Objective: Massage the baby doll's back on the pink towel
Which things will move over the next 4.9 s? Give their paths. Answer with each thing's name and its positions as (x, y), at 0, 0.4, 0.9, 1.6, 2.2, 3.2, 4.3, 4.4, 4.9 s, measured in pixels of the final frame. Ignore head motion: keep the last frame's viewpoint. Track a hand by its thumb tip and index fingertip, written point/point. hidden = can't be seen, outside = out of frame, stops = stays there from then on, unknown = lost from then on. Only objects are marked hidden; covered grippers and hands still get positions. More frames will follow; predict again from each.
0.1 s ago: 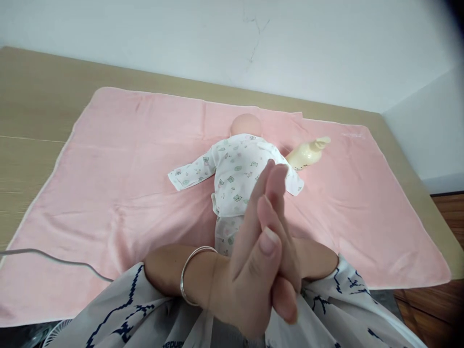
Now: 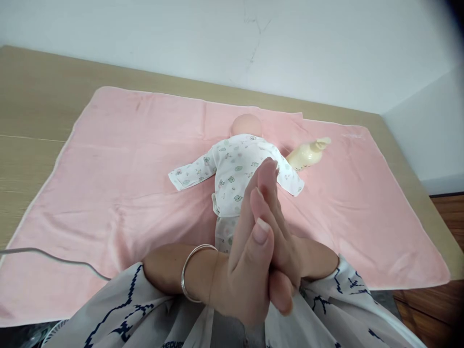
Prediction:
right hand: (214, 253)/(211, 188) (218, 257)/(221, 198) (213, 293)/(233, 189) (241, 165)/(229, 161) (241, 173)/(230, 159) (247, 164)/(244, 147) (253, 157)/(257, 143) stops

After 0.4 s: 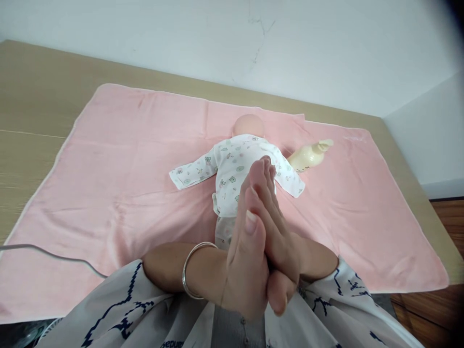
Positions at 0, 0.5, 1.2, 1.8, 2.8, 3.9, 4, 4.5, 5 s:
baby doll in white patterned pajamas: (239, 186) (239, 186) (239, 186) (249, 187) stops
right hand: (219, 258)/(223, 198) (214, 294)/(236, 189) (242, 165)/(230, 161) (242, 173)/(231, 159) (248, 164)/(245, 147) (254, 157)/(258, 143) (253, 160)/(258, 145) (254, 158)/(256, 143) (254, 153)/(255, 141)

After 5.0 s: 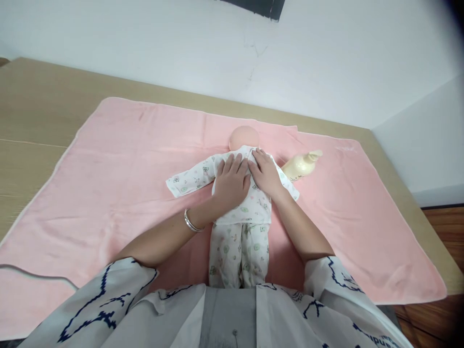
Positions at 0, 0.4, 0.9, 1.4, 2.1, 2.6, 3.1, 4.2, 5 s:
left hand: (246, 174)/(247, 159) (242, 172)/(243, 158) (241, 168)/(239, 155) (238, 166)/(232, 153) (240, 169)/(231, 160) (237, 164)/(231, 158) (238, 165)/(232, 156) (241, 170)/(240, 160) (240, 164)/(235, 154)
right hand: (249, 163)/(251, 151) (250, 163)/(249, 152) (250, 171)/(249, 164) (246, 173)/(246, 161) (246, 169)/(252, 157) (246, 174)/(251, 171) (245, 168)/(254, 157) (251, 164)/(251, 166) (246, 172)/(246, 166)

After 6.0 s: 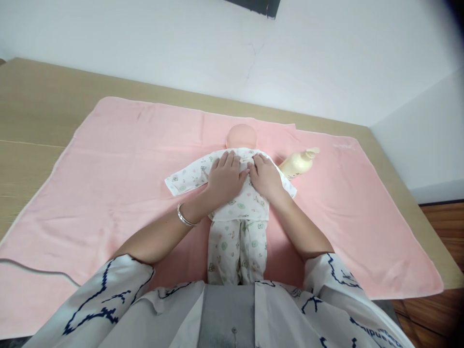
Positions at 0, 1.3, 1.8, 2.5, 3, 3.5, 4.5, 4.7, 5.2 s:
left hand: (246, 170)/(238, 157) (242, 169)/(235, 156) (243, 174)/(238, 160) (240, 167)/(234, 151) (241, 167)/(235, 152) (240, 166)/(235, 151) (244, 169)/(238, 157) (241, 162)/(233, 152) (244, 165)/(237, 155)
right hand: (250, 163)/(249, 165) (249, 167)/(250, 165) (248, 168)/(249, 163) (247, 168)/(249, 164) (248, 166)/(252, 155) (247, 166)/(252, 155) (248, 162)/(252, 155) (248, 167)/(248, 161) (249, 165)/(249, 159)

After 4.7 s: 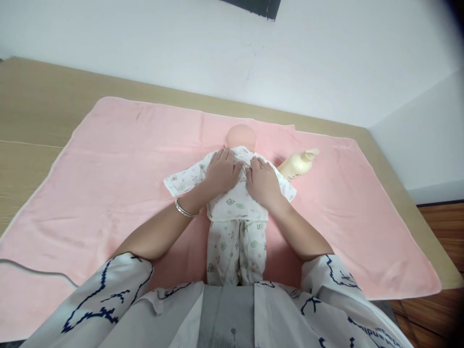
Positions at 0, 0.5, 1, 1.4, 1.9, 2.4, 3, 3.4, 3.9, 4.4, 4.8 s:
right hand: (247, 168)/(248, 161) (248, 165)/(249, 159) (248, 164)/(250, 153) (247, 165)/(250, 152) (247, 164)/(248, 153) (247, 165)/(249, 152) (247, 165)/(248, 155) (247, 165)/(249, 151) (247, 167)/(244, 161) stops

